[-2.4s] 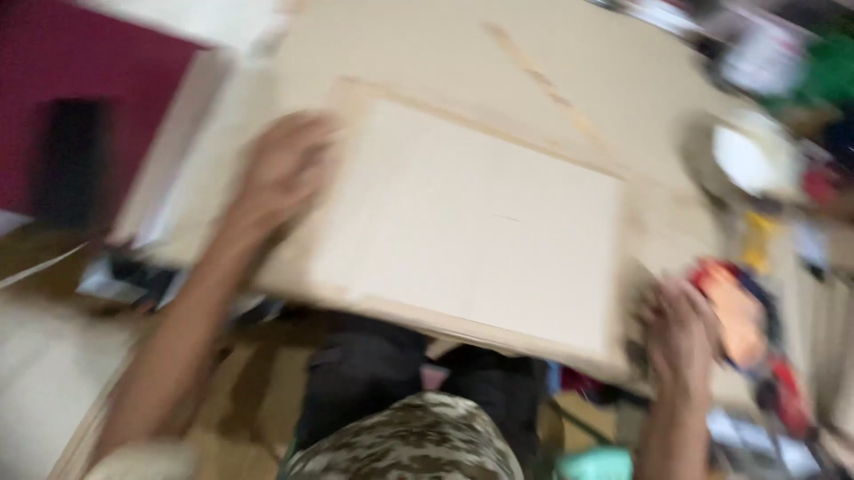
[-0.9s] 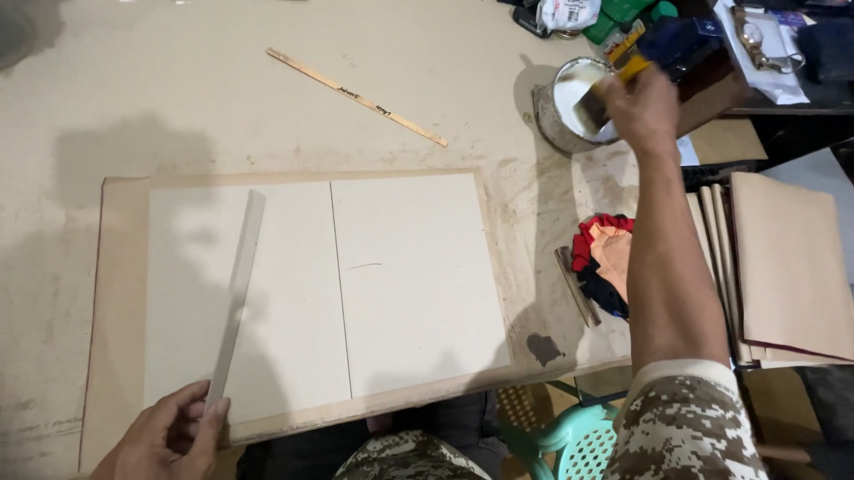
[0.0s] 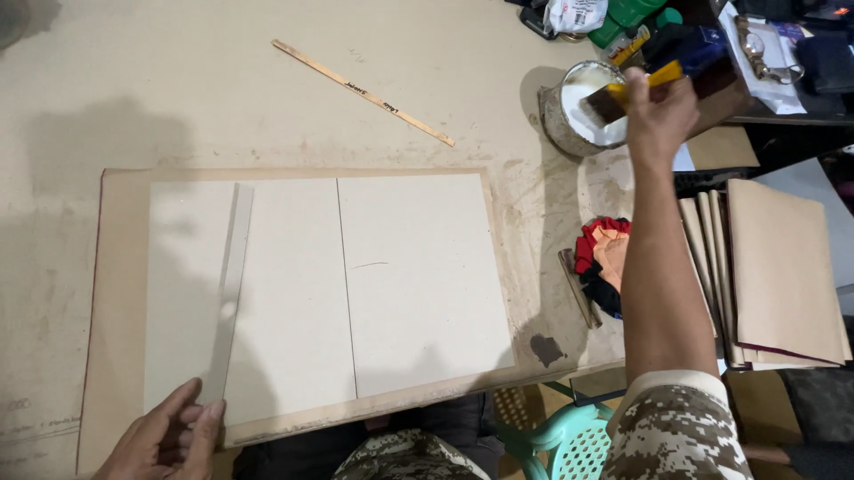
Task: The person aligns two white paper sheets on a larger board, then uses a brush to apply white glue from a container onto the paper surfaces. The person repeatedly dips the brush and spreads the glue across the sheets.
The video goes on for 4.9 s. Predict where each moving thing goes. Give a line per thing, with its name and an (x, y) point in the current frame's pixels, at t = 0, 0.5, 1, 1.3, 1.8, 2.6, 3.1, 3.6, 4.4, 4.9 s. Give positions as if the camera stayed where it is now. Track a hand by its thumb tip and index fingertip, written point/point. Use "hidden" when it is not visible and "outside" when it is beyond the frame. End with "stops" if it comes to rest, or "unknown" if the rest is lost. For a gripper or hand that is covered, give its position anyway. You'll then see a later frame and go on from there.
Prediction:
yellow and blue paintbrush: (659, 76) (683, 77) (661, 115) (657, 113) (655, 126) (650, 134) (443, 295) (418, 314) (356, 155) (350, 161)
narrow white cardboard strip: (228, 296) (229, 297) (223, 319) stops
thin wooden stick with black writing: (363, 93) (363, 93) (363, 93) (363, 93) (363, 93) (302, 100) (295, 100) stops
left hand: (223, 402)/(191, 378) (227, 407)/(191, 378) (291, 415)/(282, 393) (393, 431)/(393, 383) (361, 205)/(387, 183) (342, 134)/(354, 128) (393, 397)/(412, 365) (396, 383)/(408, 366) (403, 376)/(407, 366) (403, 379)/(408, 367)
right hand: (630, 68)/(644, 86) (669, 60)/(673, 84) (677, 106)/(683, 114) (675, 114)/(674, 108) (688, 116)/(655, 127) (665, 138)/(649, 128) (432, 302)/(430, 289) (418, 312)/(408, 305) (362, 173)/(365, 173) (361, 182)/(361, 193)

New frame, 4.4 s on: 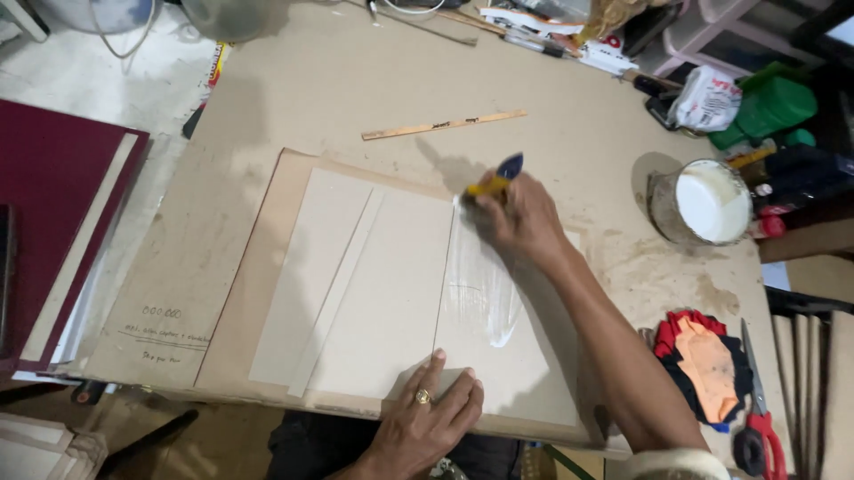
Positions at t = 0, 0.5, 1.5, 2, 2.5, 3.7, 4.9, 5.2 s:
yellow and blue paintbrush: (491, 184) (493, 188) (588, 286) (518, 304) (583, 274) (492, 324) (475, 425) (829, 223)
left hand: (469, 394)/(475, 385) (469, 396)/(476, 386) (462, 401)/(476, 389) (456, 404)/(474, 390) (464, 401)/(478, 387) (453, 424)/(476, 390) (419, 261)/(453, 257) (423, 254)/(447, 258)
right hand: (482, 201)/(483, 201) (484, 208)/(480, 217) (561, 290)/(554, 295) (547, 288)/(507, 288) (554, 285)/(544, 276) (477, 331)/(474, 318) (474, 424)/(470, 403) (786, 212)/(794, 213)

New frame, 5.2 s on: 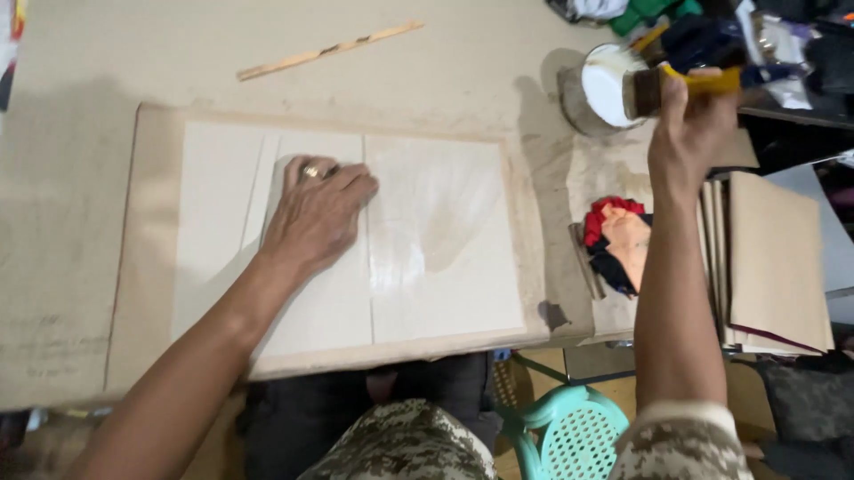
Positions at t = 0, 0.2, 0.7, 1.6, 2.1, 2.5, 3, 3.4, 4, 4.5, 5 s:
yellow and blue paintbrush: (710, 81) (673, 56) (703, 53) (427, 326) (464, 258) (470, 327) (484, 346) (479, 241) (491, 165) (539, 155) (541, 335)
left hand: (336, 199)/(363, 198) (341, 198)/(366, 199) (342, 199)/(368, 195) (351, 195)/(373, 200) (351, 198)/(373, 195) (342, 199)/(371, 197) (371, 215)/(366, 205) (395, 266)/(377, 193) (387, 260)/(377, 190) (387, 261)/(377, 190) (391, 269)/(376, 189)
right hand: (673, 79)/(680, 78) (644, 60)/(661, 64) (669, 56)/(680, 62) (398, 348)/(390, 336) (429, 280)/(423, 267) (453, 338)/(447, 330) (451, 339)/(449, 336) (455, 248)/(458, 247) (477, 175)/(474, 179) (524, 162)/(515, 166) (530, 333)/(519, 332)

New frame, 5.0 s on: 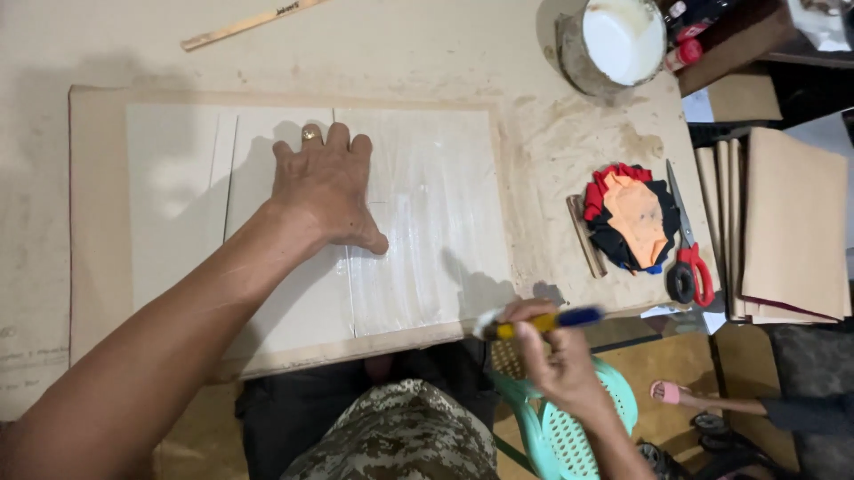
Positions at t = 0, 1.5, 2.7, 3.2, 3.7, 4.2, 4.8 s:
yellow and blue paintbrush: (536, 323) (471, 303) (458, 94) (390, 69) (464, 82) (574, 317) (365, 406)
right hand: (525, 321)/(514, 319) (434, 315)/(434, 305) (435, 124)/(438, 110) (376, 106)/(380, 81) (440, 107)/(444, 80) (533, 332)/(530, 314) (366, 397)/(359, 389)

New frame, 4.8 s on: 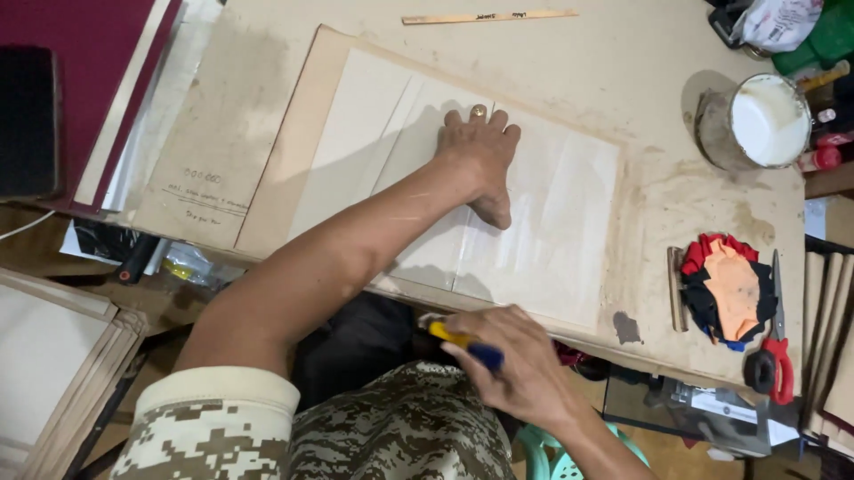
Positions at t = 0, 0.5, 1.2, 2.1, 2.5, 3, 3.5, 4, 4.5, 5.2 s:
yellow and blue paintbrush: (460, 340) outside (834, 102) (798, 162) (507, 165) (416, 76) (355, 220) (597, 54) (614, 192) (430, 202)
narrow white cardboard strip: (382, 147) (375, 160) (366, 177) (368, 210) (373, 202) (364, 207) (365, 196) (327, 177) (371, 232) (407, 205)
left hand: (493, 225)/(502, 152) (387, 254)/(381, 221) (334, 263)/(321, 239) (342, 301)/(337, 295) (339, 285)/(346, 284) (339, 284)/(349, 290) (341, 288)/(351, 295) (184, 248)/(191, 225) (423, 120)/(434, 103) (408, 280)/(394, 269)
right hand: (462, 333)/(460, 324) (836, 236)/(833, 249) (797, 105)/(816, 110) (757, 154)/(760, 165) (468, 189)/(479, 166) (400, 95)/(403, 83) (355, 217)/(355, 240) (556, 60)/(576, 46) (569, 200)/(587, 180) (410, 212)/(407, 213)

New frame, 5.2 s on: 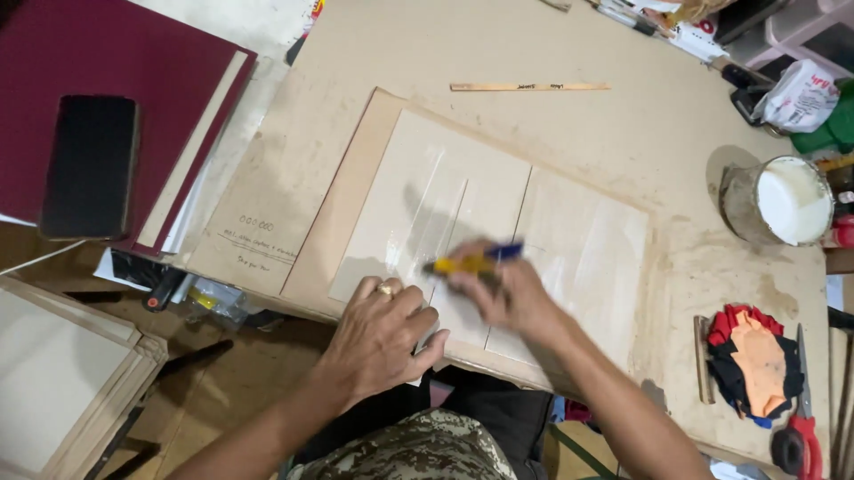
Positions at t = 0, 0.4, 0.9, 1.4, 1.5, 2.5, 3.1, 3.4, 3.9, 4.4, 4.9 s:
yellow and blue paintbrush: (472, 261) (524, 159) (563, 112) outside outside outside (640, 216) (391, 237) (379, 264) (425, 253) (397, 183)
narrow white cardboard strip: (447, 260) (452, 254) (445, 244) (488, 236) (500, 234) hidden (266, 202) stops
left hand: (442, 332)/(427, 318) (441, 329)/(424, 319) (447, 308)/(433, 307) (438, 291)/(451, 250) (442, 284)/(457, 247) unknown
right hand: (453, 270)/(449, 269) (491, 179)/(496, 169) (528, 135)/(535, 123) outside outside outside (608, 227)/(624, 212) (392, 233)/(391, 240) (387, 249)/(377, 261) (435, 240)/(411, 238) (410, 178)/(402, 183)

